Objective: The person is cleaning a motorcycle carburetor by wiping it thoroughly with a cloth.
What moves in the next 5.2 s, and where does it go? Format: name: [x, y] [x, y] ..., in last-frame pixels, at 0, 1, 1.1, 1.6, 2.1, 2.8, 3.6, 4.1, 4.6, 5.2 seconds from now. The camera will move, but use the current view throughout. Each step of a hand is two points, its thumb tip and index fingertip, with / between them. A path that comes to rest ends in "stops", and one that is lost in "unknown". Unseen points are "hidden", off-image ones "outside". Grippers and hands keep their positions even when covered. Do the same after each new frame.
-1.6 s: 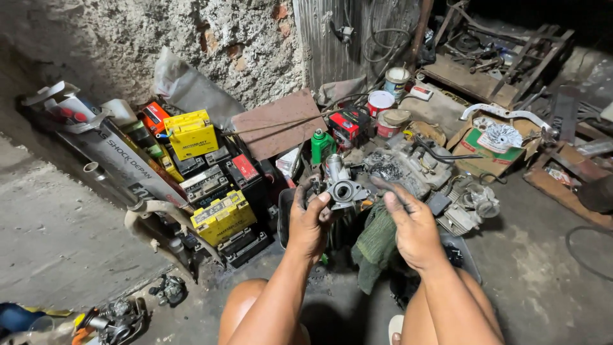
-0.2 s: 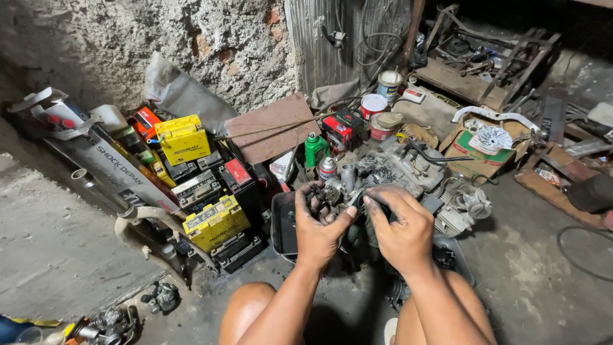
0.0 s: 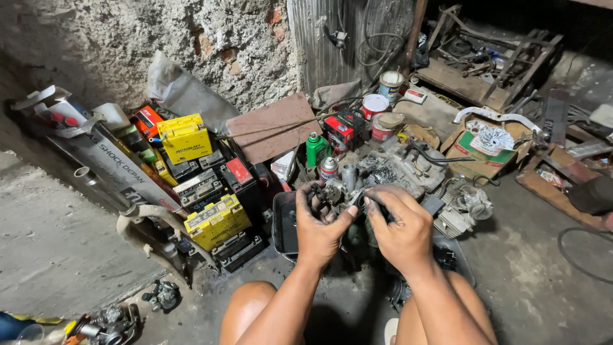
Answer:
silver metal carburetor: [337, 199] [341, 200] [340, 202] [338, 210] [343, 202] [335, 200] [336, 200] [338, 200] [329, 199] [323, 209]
dark green cloth: [364, 228] [364, 228] [360, 235] [358, 248] [368, 250] [377, 242] [368, 235] [367, 237] [367, 223] [357, 230]
left hand: [358, 209]/[323, 183] [350, 211]/[320, 179] [348, 211]/[320, 180] [331, 201]/[318, 197] [330, 194]/[332, 193] [319, 191]/[327, 195] [317, 195]/[316, 193] [330, 201]/[307, 183] [309, 195]/[317, 195] [292, 188]/[314, 178]
right hand: [368, 196]/[367, 194] [370, 201]/[368, 198] [366, 204]/[363, 200] [352, 213]/[348, 207] [383, 202]/[380, 199] [383, 194]/[384, 191] [376, 208]/[395, 177] [377, 208]/[387, 176] [375, 207]/[396, 177] [370, 214]/[395, 181]

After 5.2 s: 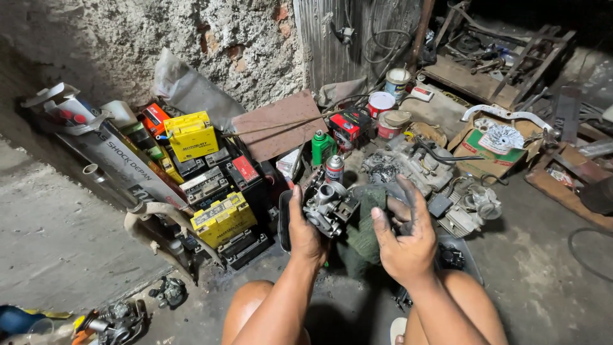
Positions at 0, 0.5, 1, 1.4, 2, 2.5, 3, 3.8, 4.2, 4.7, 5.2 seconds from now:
silver metal carburetor: [329, 208] [325, 210] [321, 211] [321, 210] [323, 214] [328, 210] [328, 209] [326, 210] [324, 212] [341, 199] [328, 193]
dark green cloth: [363, 230] [354, 234] [358, 235] [360, 232] [356, 234] [359, 231] [365, 227] [357, 224] [355, 218] [362, 233] [359, 223]
left hand: [297, 187]/[320, 177] [298, 189]/[319, 173] [291, 190]/[309, 172] [291, 189]/[307, 172] [293, 191]/[313, 172] [301, 189]/[307, 175] [291, 195]/[303, 175] [294, 216]/[305, 175] [288, 212]/[304, 178] [324, 189]/[329, 207] [323, 188]/[314, 182]
right hand: [377, 213]/[402, 181] [352, 235]/[381, 185] [353, 234]/[389, 190] [364, 219]/[397, 182] [359, 230]/[392, 187] [372, 219]/[410, 183] [377, 210]/[392, 183] [346, 230]/[379, 178] [345, 230]/[366, 180] [357, 211]/[383, 183] [370, 207]/[384, 184]

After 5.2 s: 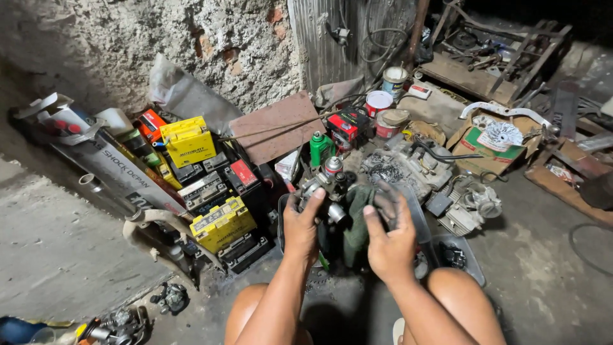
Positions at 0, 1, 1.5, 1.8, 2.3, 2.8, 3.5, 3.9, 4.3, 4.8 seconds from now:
silver metal carburetor: [326, 196] [330, 201] [333, 203] [333, 208] [335, 209] [336, 209] [333, 207] [342, 213] stops
dark green cloth: [357, 225] [369, 228] [364, 243] [363, 248] [362, 249] [366, 249] [364, 251] [368, 241] [367, 251] [382, 231]
left hand: [320, 191]/[311, 185] [318, 196]/[318, 191] [326, 197]/[314, 188] [340, 205]/[325, 189] [336, 202]/[323, 192] [348, 213]/[327, 192] [355, 217]/[322, 188] [361, 233]/[332, 184] [356, 233]/[334, 188] [355, 235]/[339, 187]
right hand: [368, 209]/[382, 185] [384, 200]/[390, 192] [364, 206]/[364, 200] [353, 215]/[350, 209] [358, 212]/[353, 208] [362, 209]/[366, 203] [364, 214]/[358, 208] [358, 212]/[357, 205] [360, 214]/[355, 208] [399, 196]/[398, 192]

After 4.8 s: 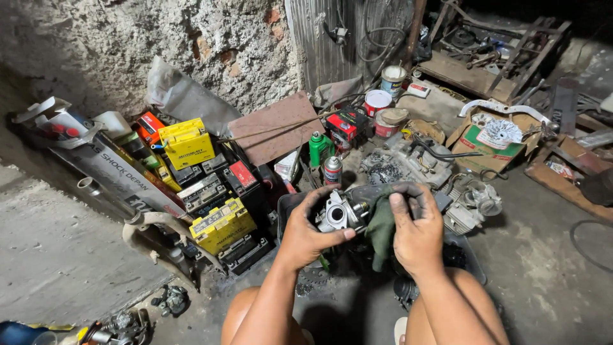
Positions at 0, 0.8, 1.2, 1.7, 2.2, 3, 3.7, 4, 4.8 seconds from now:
silver metal carburetor: [338, 214] [333, 215] [332, 215] [331, 220] [336, 220] [322, 212] [322, 214] [321, 212] [321, 203]
dark green cloth: [380, 230] [368, 243] [374, 223] [363, 237] [361, 230] [346, 235] [337, 235] [340, 247] [329, 233]
left hand: [353, 234]/[337, 186] [342, 222]/[338, 195] [315, 198]/[334, 181] [313, 198]/[326, 192] [326, 200]/[327, 198] [303, 189]/[308, 189] [308, 189]/[307, 196] [298, 188]/[300, 197] [303, 188]/[301, 191]
right hand: [397, 194]/[396, 191] [358, 209]/[357, 205] [391, 196]/[393, 192] [368, 214]/[370, 202] [356, 221]/[363, 186] [354, 228]/[358, 200] [333, 231]/[333, 196] [336, 225]/[342, 198] [322, 242]/[324, 210]

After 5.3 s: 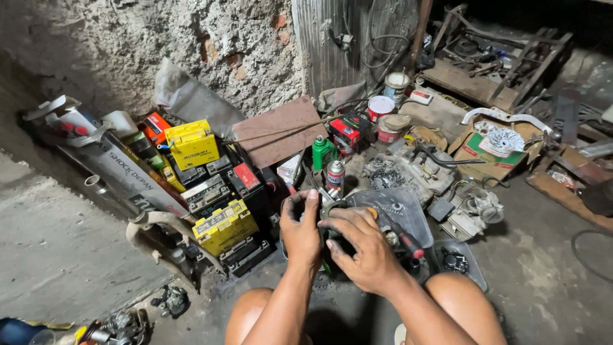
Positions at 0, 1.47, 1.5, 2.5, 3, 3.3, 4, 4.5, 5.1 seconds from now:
silver metal carburetor: [328, 208] [329, 203] [328, 203] [325, 217] [338, 225] [342, 228] [346, 230] [337, 223] [323, 213]
dark green cloth: [335, 244] [350, 240] [350, 240] [366, 231] [370, 230] [369, 236] [373, 238] [370, 238] [365, 231]
left hand: [311, 193]/[311, 197] [321, 195]/[314, 192] [321, 195]/[314, 191] [313, 189]/[323, 198] [326, 200]/[334, 193] [335, 213]/[342, 199] [338, 221]/[338, 197] [332, 217]/[329, 191] [296, 195]/[320, 189]
right hand: [329, 242]/[322, 224] [352, 223]/[361, 201] [352, 224]/[360, 200] [382, 206]/[384, 192] [377, 207]/[383, 186] [362, 215]/[366, 197] [360, 217]/[360, 212] [378, 205]/[373, 198] [381, 209]/[385, 191]

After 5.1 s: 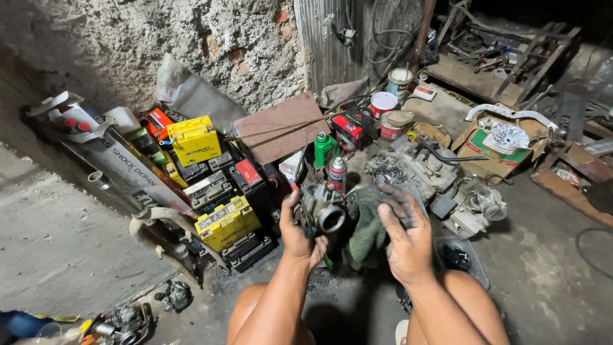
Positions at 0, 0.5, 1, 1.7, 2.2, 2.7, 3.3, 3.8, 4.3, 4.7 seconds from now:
dark green cloth: [365, 228] [357, 228] [355, 229] [353, 244] [347, 245] [347, 244] [338, 241] [345, 242] [348, 248] [353, 250]
left hand: [297, 191]/[321, 185] [298, 183]/[338, 188] [305, 187]/[338, 192] [308, 193]/[305, 187] [304, 187]/[318, 188] [301, 186]/[320, 183] [295, 188]/[312, 185] [299, 187]/[332, 187] [306, 204]/[296, 194] [302, 204]/[303, 185]
right hand: [382, 206]/[386, 188] [360, 214]/[383, 179] [360, 219]/[387, 183] [349, 226]/[372, 180] [347, 233]/[372, 195] [349, 229]/[370, 192] [344, 232]/[365, 192] [351, 231]/[371, 194] [352, 220]/[374, 180] [357, 220]/[376, 180]

